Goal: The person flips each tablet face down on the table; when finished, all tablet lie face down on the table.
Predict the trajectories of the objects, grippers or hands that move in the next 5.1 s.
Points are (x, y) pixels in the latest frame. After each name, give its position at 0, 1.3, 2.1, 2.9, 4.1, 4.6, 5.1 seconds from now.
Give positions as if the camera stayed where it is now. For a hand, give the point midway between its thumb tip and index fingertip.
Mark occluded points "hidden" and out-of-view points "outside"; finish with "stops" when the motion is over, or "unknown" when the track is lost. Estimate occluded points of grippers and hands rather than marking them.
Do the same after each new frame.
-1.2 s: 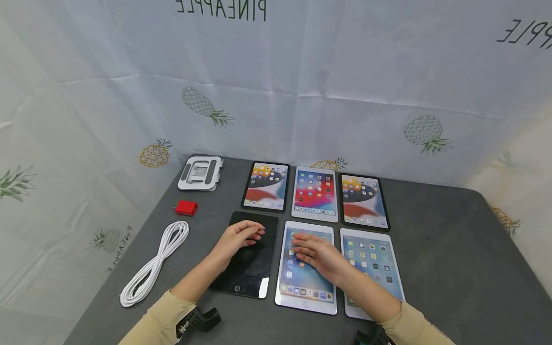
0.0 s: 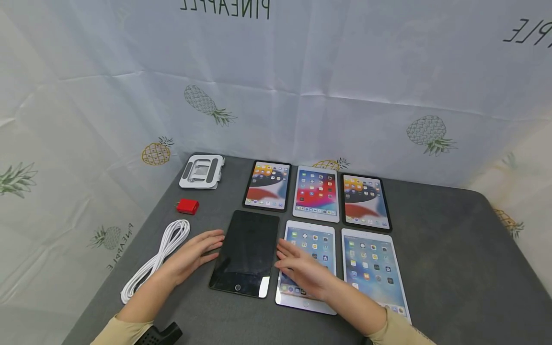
space gray tablet with blank black screen: (247, 251) (241, 249) (252, 243) (266, 240) (270, 248) (257, 247) (251, 248)
left hand: (218, 236) (225, 233) (247, 229) (262, 237) (257, 250) (246, 247) (237, 249)
right hand: (277, 253) (266, 258) (257, 237) (266, 236) (279, 240) (274, 240) (272, 250)

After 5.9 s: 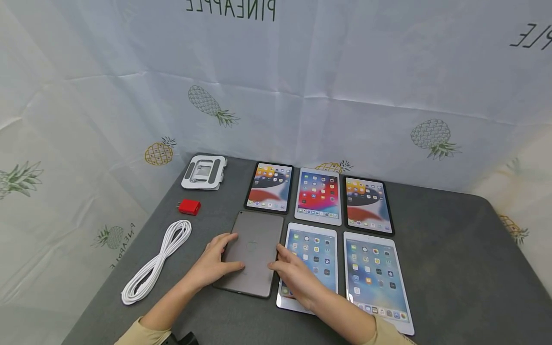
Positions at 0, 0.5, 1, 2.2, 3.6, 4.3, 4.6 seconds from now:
left hand: (238, 252) (239, 252) (240, 251) (283, 260) (287, 253) stops
right hand: (273, 258) (274, 259) (280, 261) (337, 259) (337, 264) (330, 265) (325, 265)

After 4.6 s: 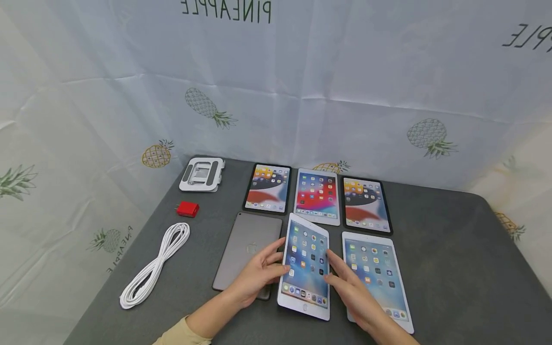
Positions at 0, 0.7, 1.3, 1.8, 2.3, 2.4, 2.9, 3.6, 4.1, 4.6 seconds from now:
gold tablet with white bezel: (306, 264) (309, 263) (322, 264) (323, 265) (326, 267) (326, 268) (317, 267) (312, 264) stops
left hand: (287, 254) (311, 253) (326, 260) (310, 263) (309, 263) (308, 263) (302, 267) stops
right hand: (325, 265) (313, 259) (320, 250) (328, 251) (339, 254) (342, 255) (334, 261) stops

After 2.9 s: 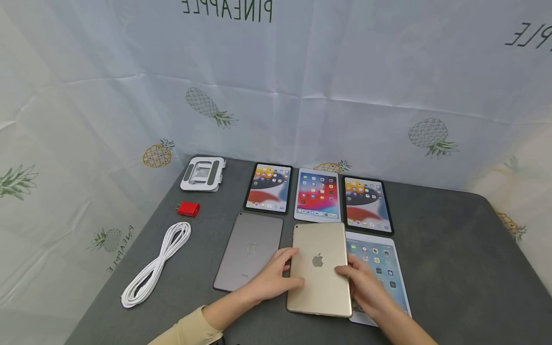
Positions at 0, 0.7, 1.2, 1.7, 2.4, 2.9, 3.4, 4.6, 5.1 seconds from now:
right hand: (335, 261) (335, 258) (334, 259) (334, 258) (333, 258) (333, 258) (347, 257) (399, 273) (402, 274)

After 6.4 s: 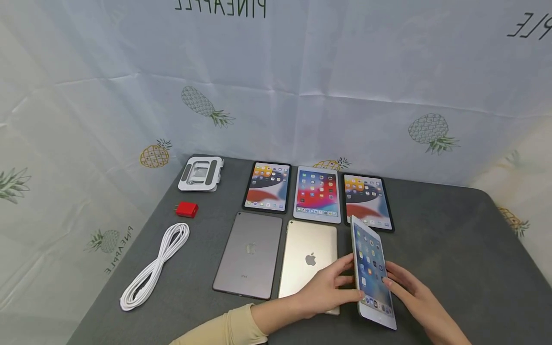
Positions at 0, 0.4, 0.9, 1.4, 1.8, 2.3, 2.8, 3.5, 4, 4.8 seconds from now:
gold tablet with white bezel: (372, 271) (377, 268) (386, 267) (396, 272) (394, 272) (386, 272) (383, 275) stops
left hand: (364, 275) (384, 272) (397, 289) (384, 292) (384, 302) (375, 304) (372, 304) unknown
right hand: (386, 273) (380, 269) (393, 262) (414, 265) (418, 267) (416, 274) (407, 283) (403, 291) (403, 293) (402, 288)

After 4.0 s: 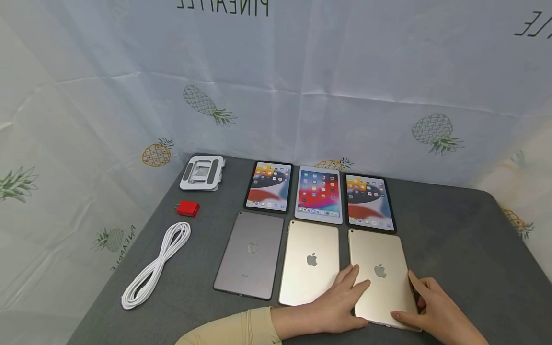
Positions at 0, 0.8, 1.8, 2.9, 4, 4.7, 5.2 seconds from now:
left hand: (372, 309) (373, 312) (325, 259) (259, 208) (242, 196) stops
right hand: (405, 295) (404, 289) (351, 247) (305, 216) (286, 206) stops

